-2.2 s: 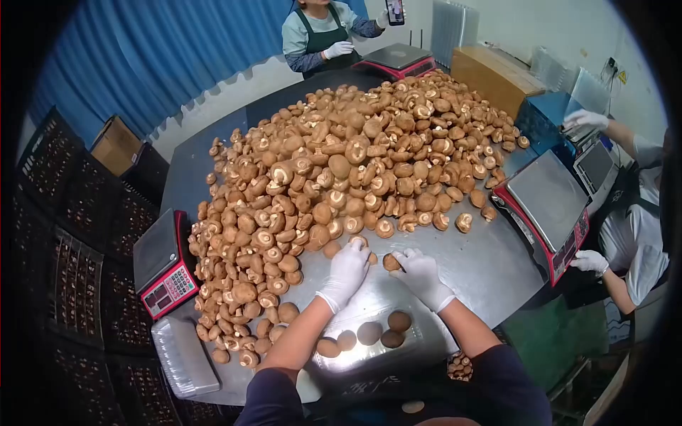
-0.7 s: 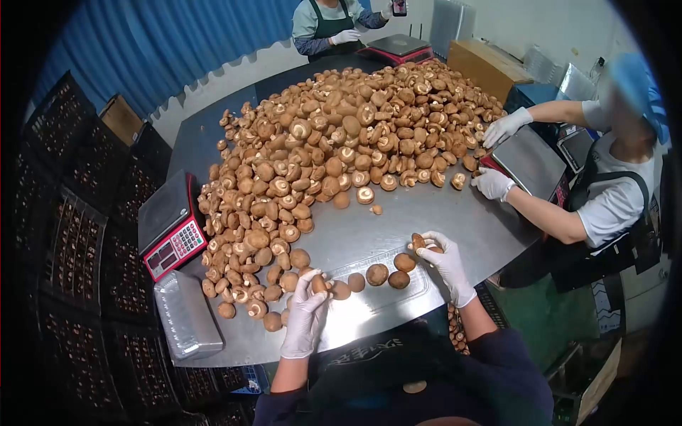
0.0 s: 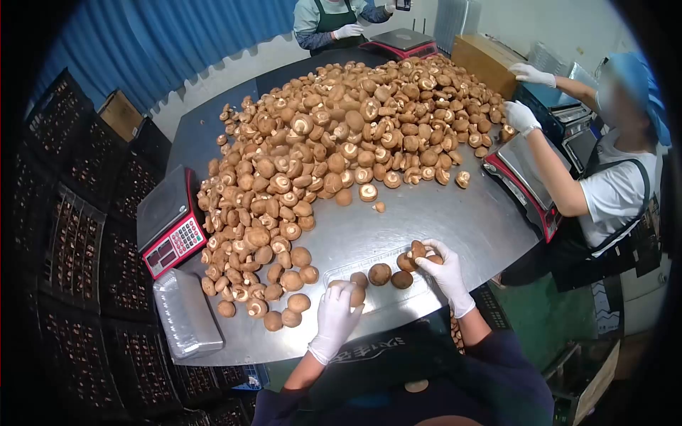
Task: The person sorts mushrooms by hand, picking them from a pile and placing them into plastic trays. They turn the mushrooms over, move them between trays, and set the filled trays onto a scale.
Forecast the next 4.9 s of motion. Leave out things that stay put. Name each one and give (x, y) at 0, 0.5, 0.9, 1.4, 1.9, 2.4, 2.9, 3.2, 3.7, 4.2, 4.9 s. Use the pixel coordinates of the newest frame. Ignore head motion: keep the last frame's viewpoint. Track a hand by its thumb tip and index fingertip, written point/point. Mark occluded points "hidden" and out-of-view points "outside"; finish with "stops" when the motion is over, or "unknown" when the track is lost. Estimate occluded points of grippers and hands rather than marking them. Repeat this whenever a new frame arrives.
brown mushroom: (418, 249) (388, 288) (381, 295) stops
brown mushroom: (434, 261) (404, 293) (407, 291) (411, 290) (426, 270) (421, 278) stops
brown mushroom: (462, 179) (462, 179) (462, 179) (462, 179) (462, 179) (462, 179) (463, 178) (444, 207) (473, 285) hidden hidden
brown mushroom: (368, 193) (368, 193) (368, 193) (368, 193) (368, 193) (368, 193) (369, 191) (369, 184) (340, 235) (374, 287) (370, 286)
left hand: (361, 306)/(356, 285) (361, 309)/(357, 290) (366, 313)/(359, 293) (382, 307)/(384, 289) (378, 309)/(377, 292) (363, 282)/(362, 264) (368, 199)/(368, 183) (368, 192)/(374, 181) (344, 242)/(342, 221) (374, 300)/(377, 274) (352, 197)/(344, 188)
right hand: (417, 260)/(419, 246) (392, 296)/(392, 276) (387, 302)/(380, 287) (398, 292)/(400, 275) (417, 281)/(431, 262) (419, 284)/(425, 272) (455, 182)/(462, 171) (452, 204)/(440, 202) (474, 285)/(464, 279) (426, 234)/(425, 225) (401, 190)/(390, 186)

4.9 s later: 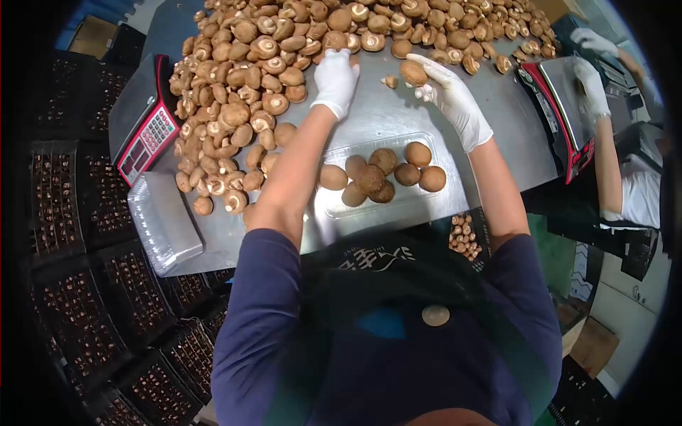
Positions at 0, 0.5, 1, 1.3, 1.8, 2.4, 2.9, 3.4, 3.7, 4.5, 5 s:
clear plastic tray: (380, 175) (380, 175) (380, 175) (383, 175) (456, 149) (506, 146) stops
clear plastic tray: hidden hidden hidden hidden hidden hidden hidden (159, 222) (157, 223) (372, 174) (372, 174)
brown mushroom: (354, 194) (354, 194) (354, 194) (359, 193) (432, 160) (491, 144) hidden hidden hidden hidden hidden
brown mushroom: (382, 192) (382, 192) (382, 192) (385, 189) (457, 162) (504, 158) hidden hidden hidden hidden hidden
brown mushroom: (432, 179) (432, 179) (432, 179) (435, 176) (502, 160) (531, 180) hidden hidden hidden hidden hidden
brown mushroom: (370, 178) (370, 178) (370, 178) (373, 176) (448, 145) (505, 141) hidden hidden hidden hidden hidden
brown mushroom: (347, 63) (321, 195) (336, 200) (337, 196) (407, 160) (476, 131) hidden hidden hidden hidden hidden
brown mushroom: (413, 72) (418, 167) (409, 190) (410, 188) (480, 166) (516, 172) hidden hidden hidden hidden hidden
brown mushroom: hidden hidden hidden hidden hidden hidden hidden hidden (299, 71) (393, 174) (394, 176)
brown mushroom: hidden hidden hidden hidden hidden hidden hidden hidden hidden (428, 107) (433, 79)
left hand: (357, 66)/(347, 55) (326, 205)/(316, 186) (326, 207)/(314, 188) (322, 193)/(322, 182) (389, 150)/(391, 138) (467, 115)/(468, 115) (378, 123)/(376, 111) (162, 221)/(162, 224) (160, 221)/(161, 224) (312, 97)/(307, 83) (360, 191)/(366, 170)
right hand: (424, 65)/(409, 58) (414, 185)/(417, 151) (455, 167)/(463, 152) (438, 177)/(438, 166) (509, 161)/(510, 152) (536, 179)/(535, 176) (543, 179)/(547, 170) (309, 99)/(309, 81) (291, 62)/(290, 65) (399, 172)/(400, 151) (433, 86)/(443, 72)

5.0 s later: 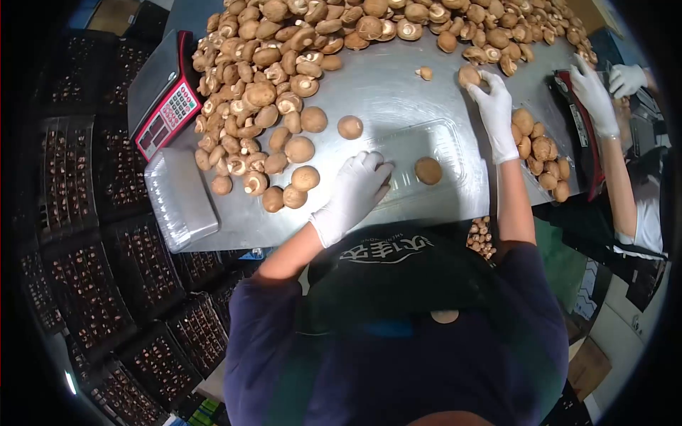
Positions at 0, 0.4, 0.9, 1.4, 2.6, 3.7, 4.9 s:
brown mushroom: (469, 77) (394, 163) stops
brown mushroom: (350, 127) (352, 118) (479, 239) hidden hidden hidden hidden
tiny mushroom: (424, 73) (424, 73) (446, 76) (455, 152) hidden hidden hidden
brown mushroom: hidden (350, 80) (350, 80) (357, 92) (350, 172) stops
brown mushroom: hidden hidden (351, 61) (351, 61) (352, 84) (374, 160) hidden
brown mushroom: hidden hidden hidden hidden (432, 135) (425, 153) (426, 154)
left hand: (386, 184)/(394, 164) (359, 129)/(356, 106) (448, 209)/(461, 183) (367, 97)/(350, 77) (341, 79)/(355, 80) (379, 155)/(370, 149) (454, 190)/(461, 171)
right hand: (469, 84)/(480, 70) (406, 157)/(394, 144) (445, 84)/(444, 66) (457, 165)/(459, 146) (433, 122)/(429, 127) (413, 147)/(433, 145) (482, 94)/(482, 87)

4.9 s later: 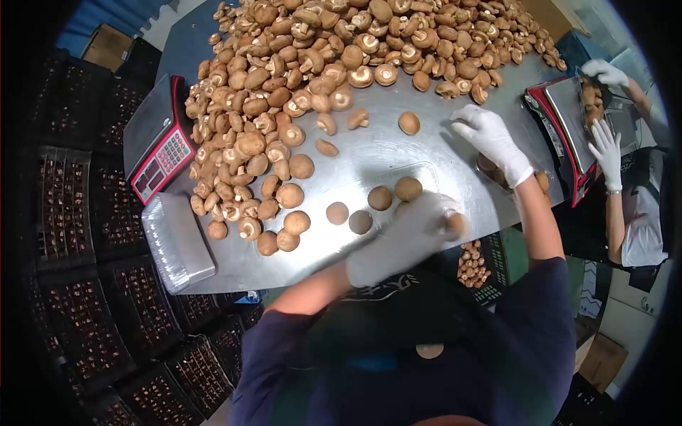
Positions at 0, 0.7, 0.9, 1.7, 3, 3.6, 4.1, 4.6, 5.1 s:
brown mushroom: hidden (370, 128) (368, 130) (333, 165) (357, 202) stops
brown mushroom: hidden hidden hidden hidden (418, 146) (429, 185) (429, 185) (429, 185) (470, 168)
brown mushroom: hidden hidden hidden hidden (438, 171) (460, 186) (443, 200) (425, 214) (425, 214)
brown mushroom: hidden hidden hidden hidden (374, 119) (376, 113) (416, 243) hidden hidden
left hand: (434, 220)/(439, 202) (372, 140)/(364, 115) (372, 145)/(362, 116) (331, 120)/(325, 108) (350, 204)/(356, 182) (380, 119)/(370, 104) (415, 240)/(421, 227) (404, 180)/(403, 177) (441, 192)/(434, 199)
right hand: (455, 127)/(454, 121) (405, 97)/(408, 85) (415, 108)/(414, 86) (361, 123)/(356, 112) (418, 149)/(416, 131) (440, 171)/(443, 151) (417, 202)/(414, 191) (434, 194)/(430, 174) (477, 173)/(469, 155)

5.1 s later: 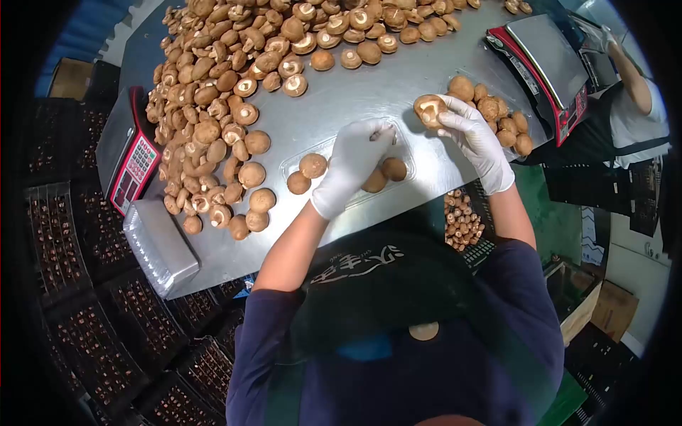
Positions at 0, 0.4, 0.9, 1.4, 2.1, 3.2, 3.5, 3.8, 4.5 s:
clear plastic tray: (491, 114) (491, 114) (491, 114) (491, 114) (491, 114) (491, 114) (486, 115) (509, 102) (563, 61)
brown mushroom: (429, 111) (389, 137) (387, 143) stops
brown mushroom: (351, 58) (351, 58) (342, 53) (331, 121) (341, 193) hidden hidden hidden hidden
brown mushroom: (369, 52) (369, 52) (364, 53) (396, 112) (351, 144) (359, 179) stops
left hand: (400, 140)/(395, 149) (439, 220)/(443, 209) (352, 61)/(350, 46) (330, 129)/(335, 105) (338, 197)/(330, 172) (366, 135)/(372, 120) (437, 96)/(439, 97) (456, 79)/(457, 79) (484, 40)/(480, 28)
right hand: (437, 114)/(427, 98) (396, 146)/(391, 129) (368, 62)/(365, 41) (410, 102)/(393, 108) (358, 145)/(354, 127) (542, 137)/(544, 138) (529, 134)/(524, 135) (554, 123)/(549, 124) (594, 98)/(592, 93)

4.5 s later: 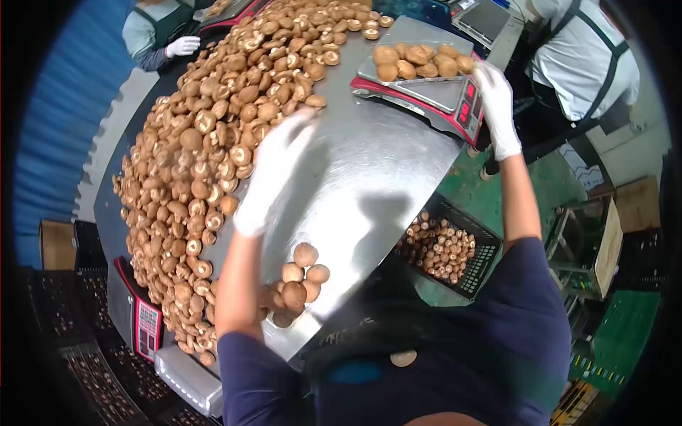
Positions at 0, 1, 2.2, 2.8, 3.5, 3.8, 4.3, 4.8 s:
clear plastic tray: (423, 64) (404, 71) (406, 64) (408, 70) stops
clear plastic tray: (290, 288) (296, 247) (297, 242) (297, 242) (291, 259) (289, 259) (309, 247) (370, 165)
brown mushroom: hidden (287, 273) (286, 281) (286, 281) (286, 281) (286, 281) (305, 275) hidden
brown mushroom: (305, 255) (319, 210) (317, 214) (317, 214) (317, 214) (317, 214) (336, 207) hidden
brown mushroom: (318, 274) (333, 230) (329, 233) (329, 233) (329, 233) (329, 233) (348, 227) hidden
brown mushroom: hidden (304, 262) (301, 269) (301, 269) (301, 269) (301, 269) (322, 261) hidden
brown mushroom: (293, 295) (306, 246) (304, 251) (304, 251) (304, 251) (304, 251) (326, 244) hidden
brown mushroom: hidden hidden hidden hidden (236, 259) (263, 253) (293, 236) hidden
left hand: (310, 137)/(308, 121) (256, 279)/(256, 274) (235, 284)/(231, 277) (225, 297)/(213, 286) (242, 267)/(231, 252) (259, 258)/(258, 243) (286, 232)/(290, 224) (333, 183)/(327, 167)
right hand: (474, 74)/(472, 69) (327, 204)/(329, 196) (424, 47)/(437, 35) (342, 170)/(338, 159) (299, 208)/(293, 206) (305, 206)/(301, 200) (334, 189)/(334, 186) (428, 136)/(427, 134)

